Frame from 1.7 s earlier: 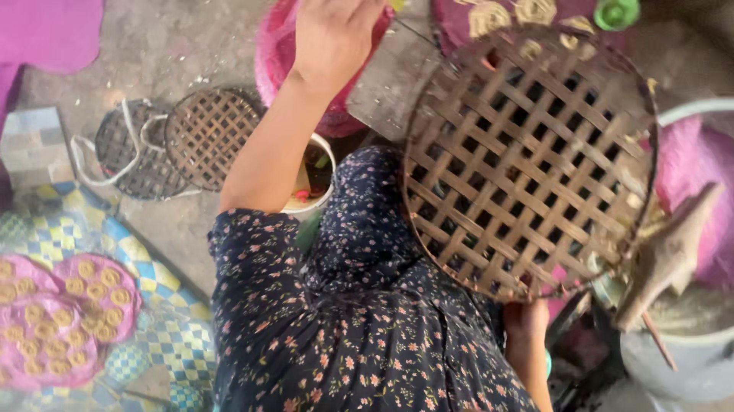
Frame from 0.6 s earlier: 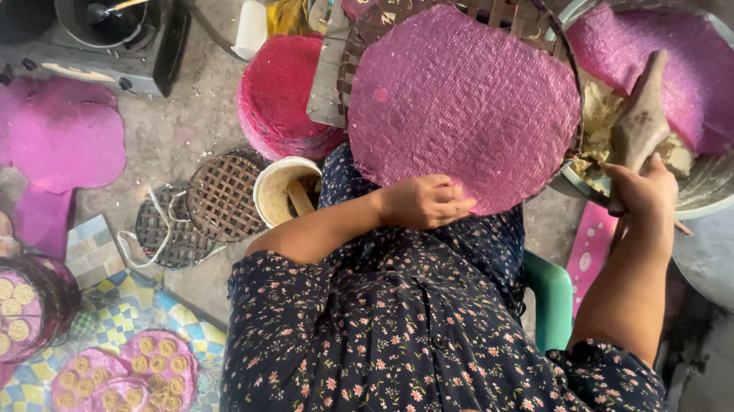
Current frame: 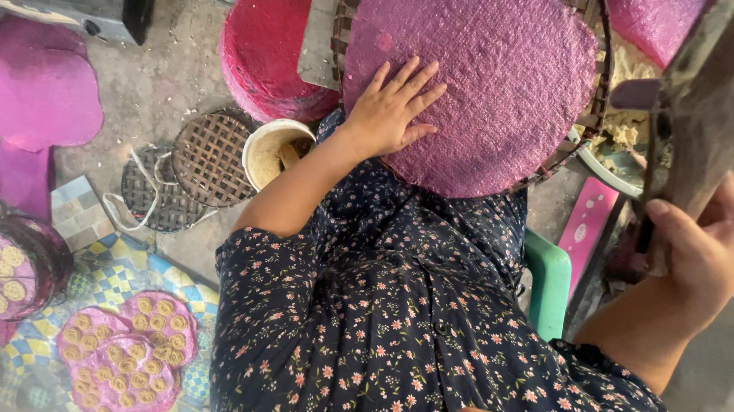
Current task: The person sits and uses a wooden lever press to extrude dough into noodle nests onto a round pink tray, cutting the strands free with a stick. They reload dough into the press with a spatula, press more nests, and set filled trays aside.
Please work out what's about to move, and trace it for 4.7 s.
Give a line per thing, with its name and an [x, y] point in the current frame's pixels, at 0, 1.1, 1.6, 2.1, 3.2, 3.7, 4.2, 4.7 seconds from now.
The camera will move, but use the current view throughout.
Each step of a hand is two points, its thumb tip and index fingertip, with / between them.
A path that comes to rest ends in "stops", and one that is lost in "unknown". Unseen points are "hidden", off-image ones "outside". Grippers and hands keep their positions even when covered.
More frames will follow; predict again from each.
wooden press half with barrel: [667, 120] [519, 120] [531, 143] [524, 143] [552, 164] [546, 107] [581, 151] [574, 46]
wooden press half with plunger: [702, 120] [544, 114] [558, 150] [545, 148] [573, 165] [571, 102] [679, 54] outside
left hand: [434, 131]/[443, 85] outside outside/[463, 4] unknown
right hand: [657, 209]/[678, 167] [592, 183]/[569, 206] [611, 223]/[590, 210] [592, 224]/[588, 194] [600, 243]/[592, 228] [592, 189]/[575, 177] [654, 105]/outside outside

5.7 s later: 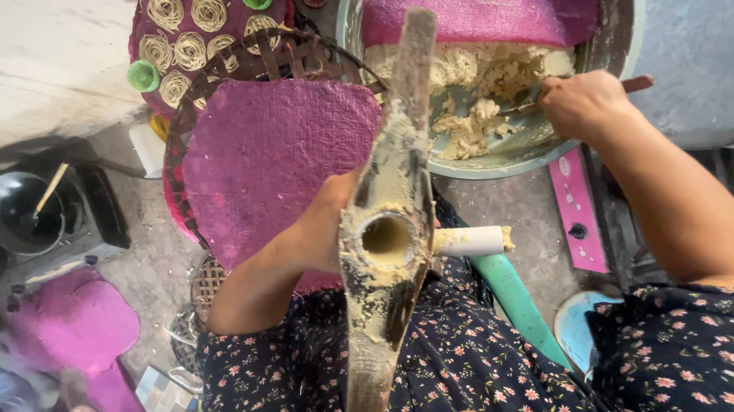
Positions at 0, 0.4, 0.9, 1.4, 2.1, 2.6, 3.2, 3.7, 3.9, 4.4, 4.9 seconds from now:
wooden press half with barrel: [387, 236] [403, 239] [422, 242] [405, 237] [416, 228] [420, 205] [464, 83] [465, 78] [465, 79] [460, 60] [456, 61]
wooden press half with plunger: [419, 244] [441, 233] [460, 227] [448, 227] [456, 223] [452, 219] [432, 162] [432, 159] [433, 162] [436, 149] [436, 154]
wooden-handled spatula: [568, 98] [533, 133] [554, 106] [507, 133] [551, 116] [525, 129] [661, 3] outside outside [643, 12] [627, 26]
left hand: [405, 257]/[415, 201] [412, 250]/[421, 175] [432, 246]/[440, 173] [426, 242]/[431, 171] [425, 229]/[428, 155] [423, 218]/[424, 153] [442, 95]/[444, 81] [448, 93]/[445, 82] [449, 94]/[446, 93] [440, 74]/[437, 68] [442, 77]/[439, 79]
right hand: [563, 107]/[564, 105] [533, 138]/[530, 137] [539, 116]/[546, 116] [486, 141]/[495, 138] [525, 127]/[542, 125] [498, 142]/[505, 134] [703, 40]/[673, 36] [648, 13]/outside [532, 62]/[514, 41] [702, 7]/outside [542, 52]/[546, 40]

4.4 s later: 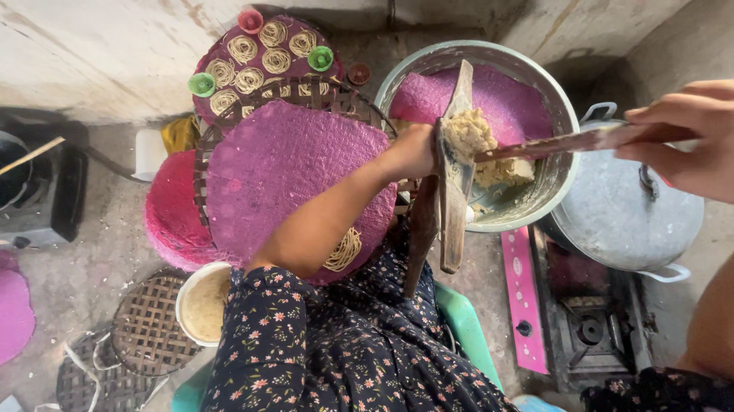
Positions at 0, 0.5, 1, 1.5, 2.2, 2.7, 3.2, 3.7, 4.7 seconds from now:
wooden press half with barrel: [458, 149] [454, 149] [460, 154] [441, 137] [457, 157] [461, 138] [449, 124] [466, 118] [353, 94]
wooden press half with plunger: [425, 212] [424, 217] [424, 219] [431, 225] [427, 224] [433, 213] [431, 205] [449, 196] [411, 201]
wooden-handled spatula: [585, 141] [576, 132] [576, 131] [593, 113] [579, 105] [590, 114] [590, 105] [549, 141] [518, 166]
left hand: [441, 154]/[439, 151] [442, 157]/[438, 160] [445, 160]/[440, 154] [446, 147]/[451, 135] [450, 156]/[446, 153] [451, 150]/[446, 146] [447, 146]/[441, 140] [455, 135]/[449, 132] [383, 126]/[385, 97]
right hand: [619, 144]/[627, 111] [525, 136]/[528, 128] [547, 136]/[562, 126] [581, 130]/[604, 118] [492, 135]/[516, 128] [582, 124]/[611, 106] [583, 114]/[605, 101] [545, 147]/[561, 150] [513, 167]/[530, 149]

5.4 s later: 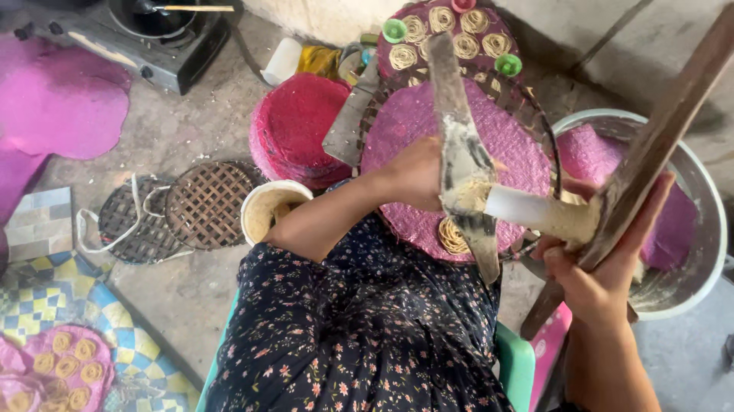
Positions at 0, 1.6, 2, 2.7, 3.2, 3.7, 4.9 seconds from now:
wooden press half with barrel: [468, 183] [484, 213] [462, 198] [466, 198] [444, 209] [445, 214] [424, 160]
wooden press half with plunger: [614, 212] [543, 204] [503, 190] [520, 211] [489, 227] [493, 236] [447, 146]
right hand: [559, 259]/[636, 197] [577, 262]/[519, 251] [533, 241]/[517, 236] [556, 282]/[557, 273] [522, 304]/[524, 283] [527, 305]/[521, 289] [491, 193]/[481, 221]

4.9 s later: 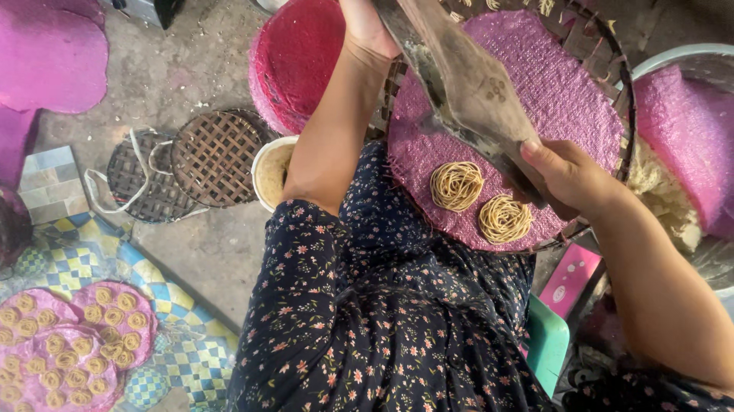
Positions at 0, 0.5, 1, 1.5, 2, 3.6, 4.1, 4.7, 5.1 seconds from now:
wooden press half with barrel: [453, 109] [445, 116] [421, 113] [450, 125] [457, 109] [617, 182] [628, 141] [605, 155] [599, 163]
wooden press half with plunger: [482, 92] [474, 106] [448, 108] [480, 122] [476, 102] outside outside [708, 240] [701, 246]
wooden-handled spatula: [656, 256] [656, 256] [656, 256] [656, 256] [656, 256] [656, 256] [630, 252] [634, 274] [600, 259]
right hand: [531, 150]/[514, 178] [534, 167]/[535, 160] [508, 173]/[514, 149] [527, 190]/[522, 174] [513, 171]/[516, 152] outside [634, 265]/[630, 265] [631, 280]/[615, 265] [595, 264]/[590, 256]

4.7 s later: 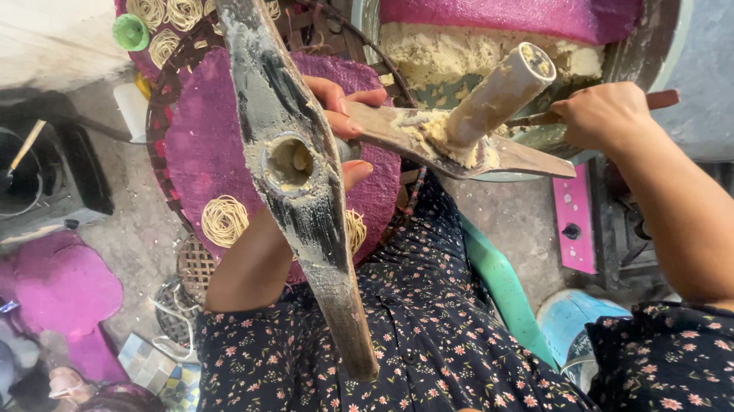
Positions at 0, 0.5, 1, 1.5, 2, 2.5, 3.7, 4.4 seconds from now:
wooden press half with barrel: [290, 161] [296, 168] [334, 163] [474, 83] [455, 63] [479, 40] [440, 29] [454, 31]
wooden press half with plunger: [459, 142] [460, 150] [434, 193] [470, 143] [457, 135] [469, 112] [478, 118] [455, 114]
wooden-handled spatula: [579, 112] [538, 122] [571, 103] [686, 34] outside outside outside outside
left hand: [374, 168]/[354, 137] [380, 172]/[360, 142] [386, 188]/[385, 151] [457, 104]/[457, 87] [458, 62]/[457, 37] [464, 65]/[459, 55] [434, 51]/[432, 22] [428, 56]/[429, 38]
right hand: [576, 123]/[556, 116] [533, 132]/[527, 127] [598, 117]/[598, 97] [722, 39]/[708, 38] [569, 37]/[564, 26] [638, 6]/outside outside [527, 23]/[543, 13]

